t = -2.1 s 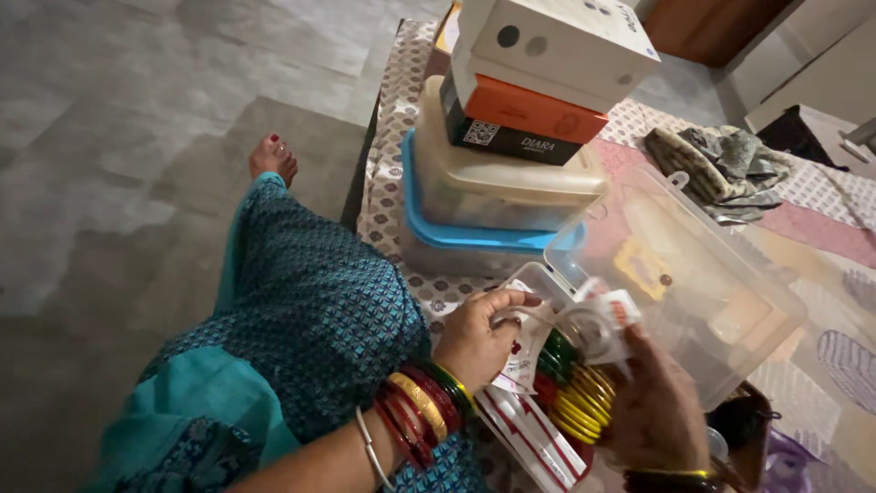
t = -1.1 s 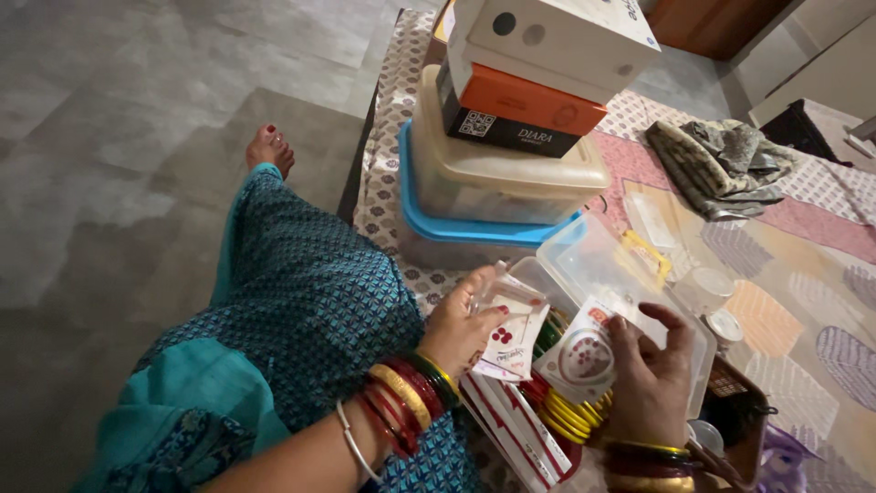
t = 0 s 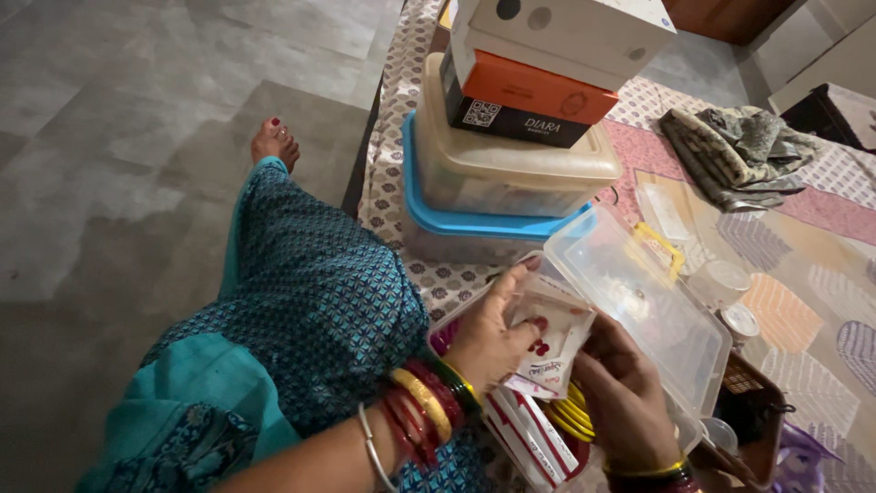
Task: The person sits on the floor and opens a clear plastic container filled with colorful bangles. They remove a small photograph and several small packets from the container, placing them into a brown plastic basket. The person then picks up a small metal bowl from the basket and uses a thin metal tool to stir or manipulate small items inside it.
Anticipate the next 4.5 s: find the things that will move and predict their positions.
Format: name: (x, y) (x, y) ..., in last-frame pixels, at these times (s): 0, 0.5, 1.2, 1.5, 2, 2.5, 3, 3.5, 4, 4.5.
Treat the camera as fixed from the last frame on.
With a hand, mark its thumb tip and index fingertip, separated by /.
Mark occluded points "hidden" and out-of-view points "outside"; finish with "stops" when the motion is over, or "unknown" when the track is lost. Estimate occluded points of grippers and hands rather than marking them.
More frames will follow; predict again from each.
stack of white bindi packets: (547, 338) (622, 320) (557, 340) (562, 354) (567, 356) (575, 343) (558, 349) (610, 375) (595, 371) (598, 320)
brown plastic basket: (746, 418) (746, 418) (746, 418) (746, 418) (746, 418) (746, 418) (746, 418) (746, 418) (752, 432) outside
left hand: (540, 324)/(536, 263) (599, 315)/(559, 233) (554, 319)/(542, 304) (562, 349)/(565, 332) (559, 355)/(556, 337) (559, 368)/(564, 315) (542, 341)/(543, 331) (597, 364)/(593, 353) (588, 362)/(584, 351) (585, 310)/(582, 299)
right hand: (577, 358)/(570, 309) (639, 323)/(654, 279) (578, 357)/(578, 324) (579, 362)/(576, 330) (589, 356)/(582, 330) (598, 351)/(599, 331) (582, 350)/(581, 323) (677, 367)/(658, 350) (686, 451)/(699, 428) (782, 480)/(798, 461)

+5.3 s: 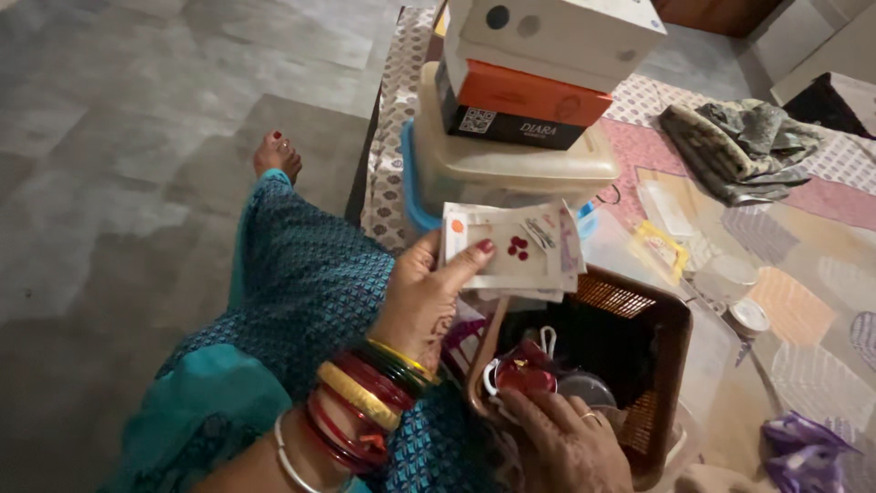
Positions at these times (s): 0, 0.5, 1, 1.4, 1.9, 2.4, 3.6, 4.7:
stack of white bindi packets: (512, 249) (498, 261) (477, 258) (475, 254) (496, 274) (506, 280) (498, 284) (474, 272)
brown plastic basket: (589, 370) (552, 378) (552, 378) (552, 378) (552, 378) (552, 378) (542, 392) (495, 371)
small pink packet: hidden hidden (538, 420) (538, 420) (538, 420) (538, 420) (538, 420) (486, 411)
thin black hair clip: hidden hidden (550, 341) (565, 351) (765, 426) (720, 433) hidden hidden
left hand: (484, 250)/(493, 240) (471, 260)/(476, 253) (450, 258)/(459, 247) (448, 256)/(453, 245) (471, 272)/(480, 259) (479, 280)/(485, 265) (476, 278)/(475, 265) (450, 268)/(450, 257)
right hand: (516, 447)/(508, 387) (539, 401)/(531, 363) (560, 358)/(552, 343) (606, 369)/(585, 353) (795, 466)/(782, 460) (718, 459)/(719, 451) (637, 372)/(644, 333) (521, 415)/(523, 390)

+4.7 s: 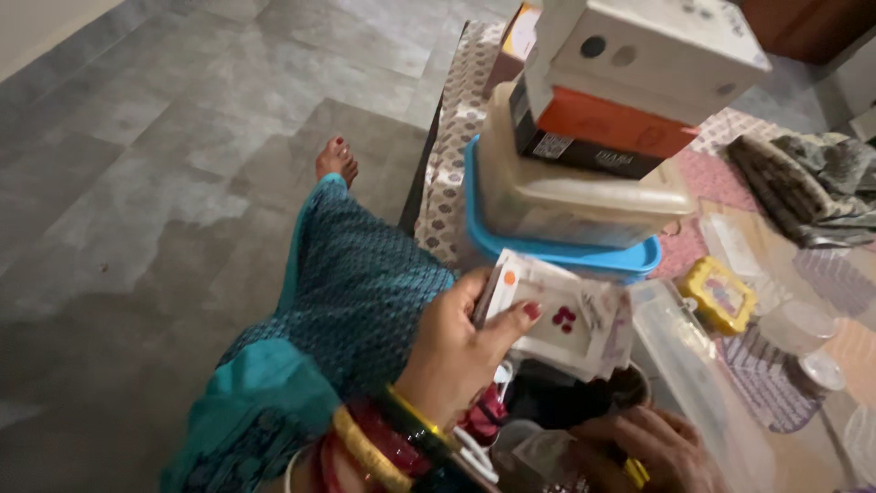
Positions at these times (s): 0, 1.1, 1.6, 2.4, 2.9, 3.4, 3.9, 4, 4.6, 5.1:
stack of white bindi packets: (558, 318) (588, 374) (589, 385) (572, 381) (570, 379) (553, 340) (550, 342) (555, 345) (603, 321) (581, 309)
small pink packet: (552, 459) (652, 391) (629, 389) (650, 391) (764, 430) (568, 397) (559, 377) (558, 377) (607, 350) (577, 338)
left hand: (536, 311)/(534, 299) (553, 375)/(557, 355) (553, 385)/(561, 366) (547, 371)/(550, 348) (538, 365)/(545, 346) (541, 347)/(558, 346) (552, 376)/(559, 339) (556, 372)/(561, 341) (590, 326)/(578, 281) (590, 324)/(578, 288)
right hand: (579, 467)/(584, 441) (637, 427)/(649, 392) (634, 412)/(614, 395) (652, 424)/(656, 419) (779, 427)/(803, 377) (587, 387)/(595, 346) (595, 360)/(608, 309) (599, 370)/(615, 300) (621, 348)/(630, 315) (592, 343)/(594, 300)

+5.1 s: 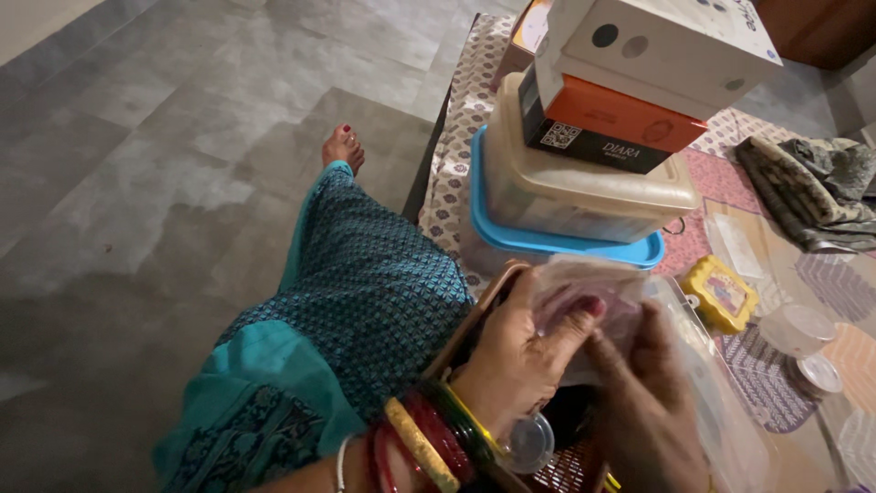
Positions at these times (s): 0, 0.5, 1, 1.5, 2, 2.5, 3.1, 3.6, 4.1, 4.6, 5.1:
stack of white bindi packets: (589, 294) (555, 258) (540, 257) (536, 264) (539, 265) (540, 265) (537, 280) (519, 256) (517, 259) (516, 259) (510, 258)
small pink packet: (589, 315) (552, 276) (536, 278) (531, 288) (532, 288) (532, 287) (535, 297) (516, 272) (514, 275) (514, 273) (507, 273)
small round clear plastic jar: (526, 441) (526, 441) (528, 434) (572, 381) (571, 373) (578, 369) (577, 358) (563, 404) (555, 396) (547, 388) (547, 388)
left hand: (598, 308)/(586, 273) (563, 278)/(566, 272) (547, 274)/(549, 252) (538, 284)/(550, 273) (539, 287)/(551, 284) (542, 286)/(555, 282) (545, 308)/(501, 214) (527, 271)/(484, 193) (527, 274)/(482, 196) (525, 273)/(478, 197) (518, 274)/(474, 199)
right hand: (598, 328)/(600, 286) (596, 342)/(607, 296) (541, 449)/(542, 396) (600, 397)/(578, 359) (596, 400)/(593, 358) (614, 390)/(590, 353) (616, 382)/(604, 333) (593, 406)/(576, 370) (508, 428)/(493, 388) (544, 387)/(557, 355) (501, 435)/(483, 396)

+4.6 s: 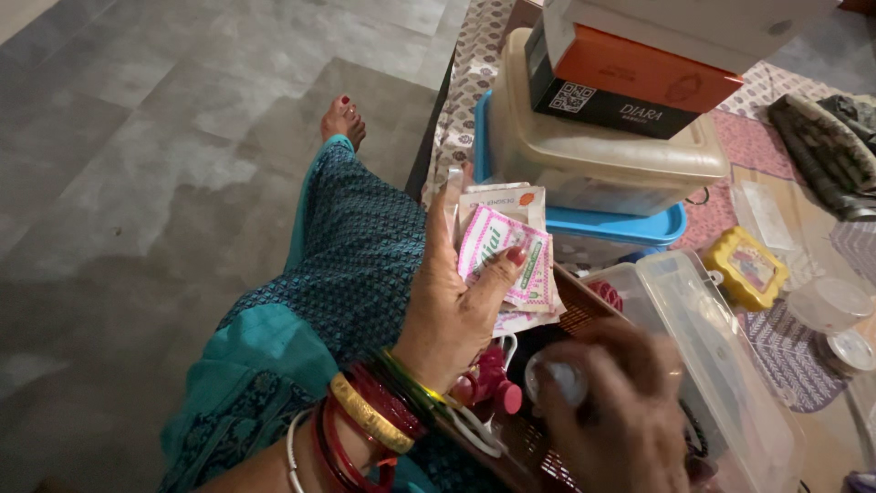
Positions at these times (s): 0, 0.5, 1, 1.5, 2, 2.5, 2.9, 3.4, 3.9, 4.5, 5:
stack of white bindi packets: (508, 238) (502, 238) (496, 236) (499, 239) (493, 241) (495, 243) (496, 242) (496, 241) (494, 246) (528, 275) (553, 312)
small pink packet: (506, 255) (499, 254) (495, 251) (496, 253) (492, 256) (492, 258) (492, 258) (492, 257) (492, 262) (522, 304) hidden
small steel bowl: hidden hidden hidden hidden hidden hidden (468, 390) (469, 391) (490, 374) (601, 383) (569, 368)
small maroon pouch: (486, 373) (486, 373) (486, 373) (486, 373) (486, 373) (479, 377) (608, 344) hidden hidden hidden hidden
left hand: (518, 255)/(465, 170) (511, 255)/(461, 173) (509, 253)/(464, 171) (508, 256)/(463, 172) (504, 257)/(458, 176) (505, 258)/(460, 176) (505, 258)/(461, 177) (503, 258)/(460, 176) (500, 262)/(446, 166) (524, 299)/(518, 198) (558, 331)/(580, 317)
right hand: (541, 376)/(555, 342) (496, 426)/(477, 386) (553, 365)/(548, 356) (521, 394)/(513, 372) (543, 378)/(537, 351) (509, 379)/(509, 345) (569, 334)/(580, 307) (479, 376)/(477, 358) (526, 363)/(524, 332) (633, 373)/(636, 364) (608, 361)/(611, 346)

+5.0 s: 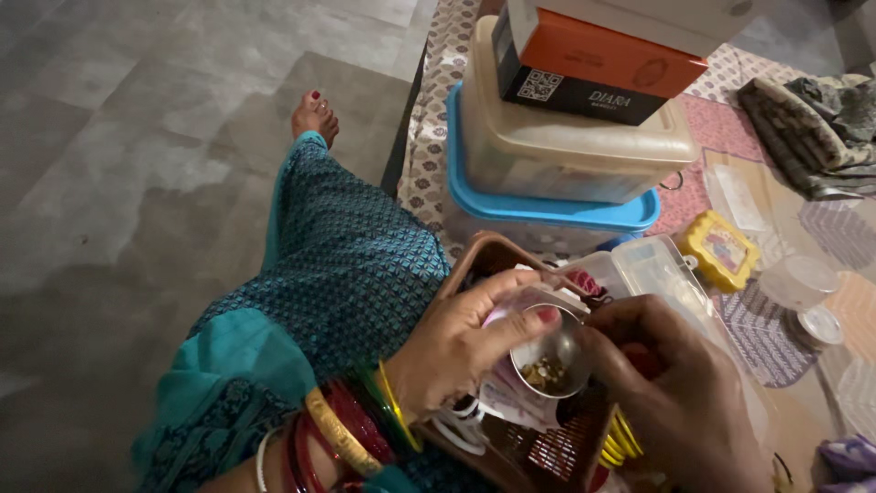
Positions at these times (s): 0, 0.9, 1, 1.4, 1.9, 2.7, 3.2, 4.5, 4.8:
small steel bowl: (552, 351) (536, 355) (537, 356) (536, 356) (534, 358) (538, 363) (536, 365) (533, 365) (529, 359)
left hand: (538, 313)/(561, 299) (538, 319)/(549, 297) (537, 319)/(549, 300) (536, 318)/(545, 300) (537, 316)/(542, 300) (541, 323)/(549, 304) (542, 324)/(551, 307) (533, 326)/(544, 310) (532, 319)/(539, 304)
right hand: (590, 342)/(593, 328) (610, 404)/(579, 358) (602, 415)/(560, 373) (589, 411)/(558, 357) (581, 426)/(546, 377) (577, 431)/(547, 368) (582, 405)/(563, 369) (621, 351)/(623, 337) (633, 341)/(627, 330)

